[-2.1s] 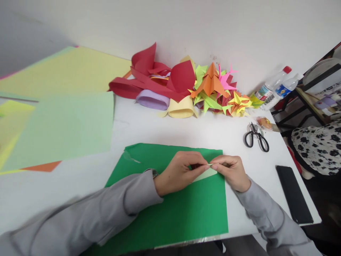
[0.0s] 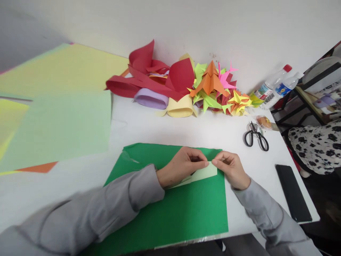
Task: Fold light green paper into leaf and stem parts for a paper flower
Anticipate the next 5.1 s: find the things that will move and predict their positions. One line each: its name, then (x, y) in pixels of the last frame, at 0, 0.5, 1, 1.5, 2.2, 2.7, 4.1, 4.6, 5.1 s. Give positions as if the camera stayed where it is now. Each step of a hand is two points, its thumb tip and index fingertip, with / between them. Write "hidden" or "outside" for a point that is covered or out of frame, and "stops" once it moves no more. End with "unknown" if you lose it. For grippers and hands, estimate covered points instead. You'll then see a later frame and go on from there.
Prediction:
folded light green paper: (202, 174) (202, 175) (202, 173) (203, 171) (206, 167) (218, 152) (227, 156) (222, 148) (216, 154)
left hand: (211, 164)/(207, 169) (211, 164)/(205, 170) (212, 161)/(204, 167) (210, 160)/(204, 166) (212, 163)/(208, 165) (209, 155)/(212, 149) (212, 158)/(213, 156) (214, 165)/(214, 160) (214, 161)/(206, 164)
right hand: (212, 161)/(216, 166) (211, 162)/(216, 168) (213, 160)/(215, 165) (215, 157)/(217, 164) (215, 157)/(216, 156) (227, 147)/(227, 144) (215, 162)/(214, 156) (222, 159)/(222, 154) (219, 169)/(214, 164)

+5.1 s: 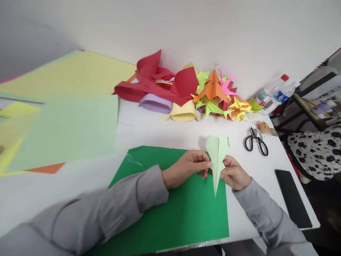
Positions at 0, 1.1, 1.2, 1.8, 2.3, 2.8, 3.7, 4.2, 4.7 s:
folded light green paper: (217, 158) (211, 173) (209, 179) (212, 176) (215, 161) (212, 163) (211, 173) (215, 162) (229, 154)
left hand: (215, 164)/(208, 168) (202, 143)/(203, 147) (208, 154)/(207, 152) (205, 145)/(207, 152) (216, 167)/(214, 162) (217, 165)/(213, 162) (210, 154)/(207, 150) (208, 149)/(208, 147) (215, 170)/(209, 161)
right hand: (220, 172)/(216, 167) (228, 186)/(212, 180) (228, 193)/(213, 190) (225, 190)/(211, 185) (215, 178)/(210, 173) (210, 178)/(207, 174) (215, 189)/(208, 180) (217, 174)/(212, 169) (219, 161)/(219, 149)

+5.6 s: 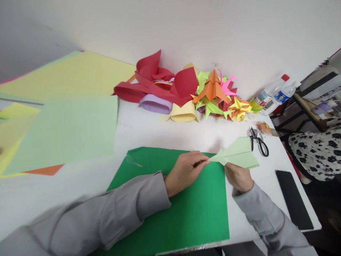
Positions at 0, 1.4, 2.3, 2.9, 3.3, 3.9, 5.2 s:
folded light green paper: (233, 155) (236, 157) (239, 159) (239, 160) (241, 160) (241, 163) (241, 166)
left hand: (208, 161)/(210, 165) (213, 170)/(205, 180) (212, 171)/(213, 175) (211, 170)/(210, 177) (209, 169)/(212, 172) (210, 172)/(209, 175) (213, 173)/(206, 179)
right hand: (225, 162)/(228, 151) (220, 166)/(228, 167) (224, 166)/(232, 165) (223, 168)/(230, 166) (224, 167)/(232, 165) (219, 171)/(226, 169) (220, 177)/(227, 168)

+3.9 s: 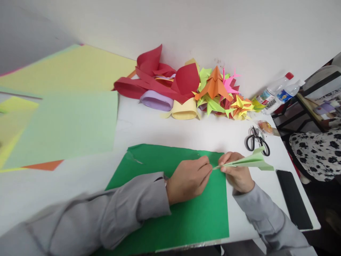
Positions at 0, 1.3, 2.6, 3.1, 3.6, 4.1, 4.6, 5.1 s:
right hand: (220, 169)/(227, 168) (221, 176)/(228, 167) (219, 172)/(225, 168) (220, 170)/(226, 166) (217, 171)/(223, 166) stops

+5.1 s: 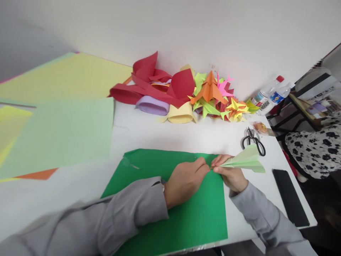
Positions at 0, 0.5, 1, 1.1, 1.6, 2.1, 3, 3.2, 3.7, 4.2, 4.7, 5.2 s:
folded light green paper: (239, 161) (231, 154) (219, 143) (218, 137) (215, 130) (212, 131) (213, 132) (217, 131) stops
left hand: (206, 170)/(203, 175) (207, 171)/(205, 174) (213, 156)/(207, 164) (213, 151)/(207, 157) (209, 138)/(200, 148) (208, 139)/(200, 149) (207, 139)/(199, 152) (205, 140)/(203, 151) (205, 145)/(202, 145) (209, 145)/(204, 148) (206, 142)/(202, 149) (206, 143)/(204, 151)
right hand: (213, 171)/(218, 167) (220, 164)/(221, 161) (213, 148)/(214, 154) (213, 141)/(212, 148) (206, 130)/(209, 140) (201, 135)/(207, 145) (203, 135)/(206, 146) (210, 130)/(211, 145) (207, 132)/(213, 147) (209, 130)/(213, 145) (205, 133)/(211, 147) (210, 131)/(214, 145)

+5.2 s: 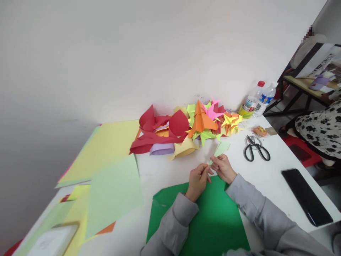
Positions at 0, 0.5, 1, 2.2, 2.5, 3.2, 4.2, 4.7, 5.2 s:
right hand: (210, 156)/(219, 165) (213, 155)/(218, 162) (219, 151)/(218, 154) (219, 153)/(219, 153) (219, 153)/(218, 154) (218, 155)/(218, 156) (216, 158)/(214, 159) (212, 161)/(212, 164) (210, 164)/(209, 166)

